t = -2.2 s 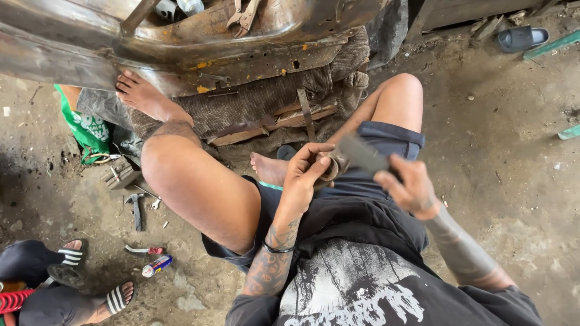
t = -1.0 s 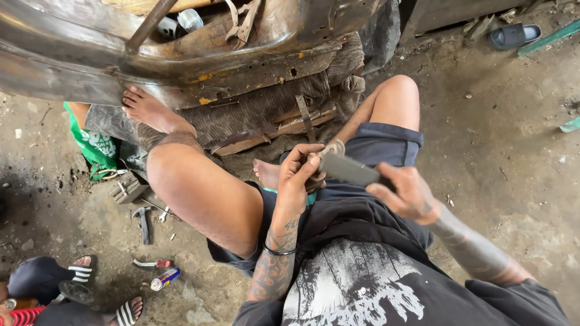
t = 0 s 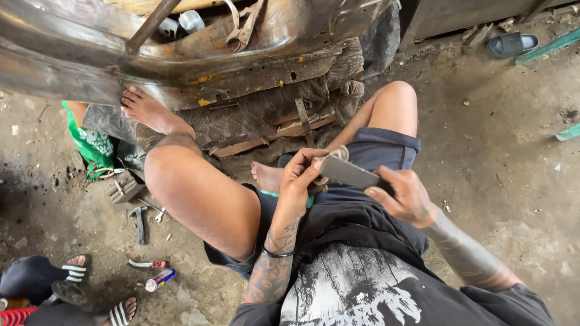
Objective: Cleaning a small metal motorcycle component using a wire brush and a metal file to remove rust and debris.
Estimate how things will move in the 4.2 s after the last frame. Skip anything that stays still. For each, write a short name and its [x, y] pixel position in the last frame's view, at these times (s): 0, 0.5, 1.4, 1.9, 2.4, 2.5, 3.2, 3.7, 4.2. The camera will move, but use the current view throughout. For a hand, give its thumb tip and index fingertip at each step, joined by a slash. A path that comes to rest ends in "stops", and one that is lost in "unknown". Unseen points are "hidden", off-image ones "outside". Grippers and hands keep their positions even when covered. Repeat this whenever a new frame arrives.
oval metal flange: [327, 166] [328, 169] [326, 166] [328, 169] [329, 170] [331, 163] [332, 165] [298, 140] [302, 159]
dark wire brush: [355, 177] [381, 132] [360, 171] [366, 156] [383, 156] [356, 179] [356, 176] [402, 131] [357, 160]
left hand: [319, 167]/[326, 157] [320, 165]/[326, 154] [317, 164]/[323, 153] [317, 164]/[323, 154] [319, 162]/[325, 152] [321, 164]/[328, 154] [323, 164]/[328, 154] [295, 145]/[290, 135] [306, 162]/[295, 155]
right hand: [371, 186]/[380, 188] [386, 157]/[389, 167] [372, 184]/[377, 183] [378, 170]/[382, 169] [386, 171]/[391, 173] [375, 185]/[381, 182] [373, 181]/[385, 180] [403, 145]/[398, 152] [359, 171]/[354, 174]

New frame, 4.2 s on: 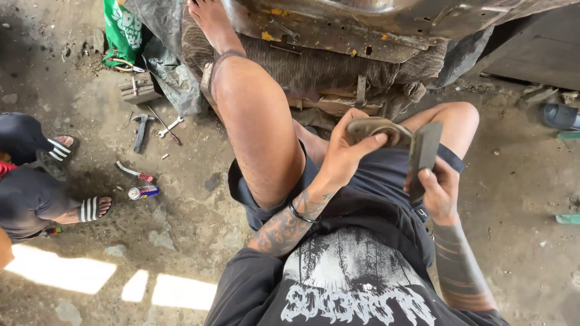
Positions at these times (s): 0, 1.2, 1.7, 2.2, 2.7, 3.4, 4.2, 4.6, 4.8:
oval metal flange: [379, 133] [392, 140] [400, 147] [390, 139] [384, 134] [386, 136] [363, 114] [387, 133] [381, 128]
dark wire brush: [423, 158] [447, 157] [453, 157] [439, 155] [429, 158] [433, 159] [432, 158] [438, 155] [440, 157]
left hand: [384, 137]/[372, 127] [396, 147]/[396, 130] [402, 155]/[405, 139] [396, 145]/[397, 131] [390, 138]/[389, 126] [392, 139]/[393, 128] [365, 119]/[365, 105] [388, 138]/[391, 123] [388, 136]/[393, 123]
right hand: [422, 169]/[411, 170] [439, 171]/[427, 174] [446, 170]/[433, 173] [432, 169]/[420, 173] [424, 170]/[414, 176] [429, 171]/[418, 175] [430, 168]/[421, 172] stops

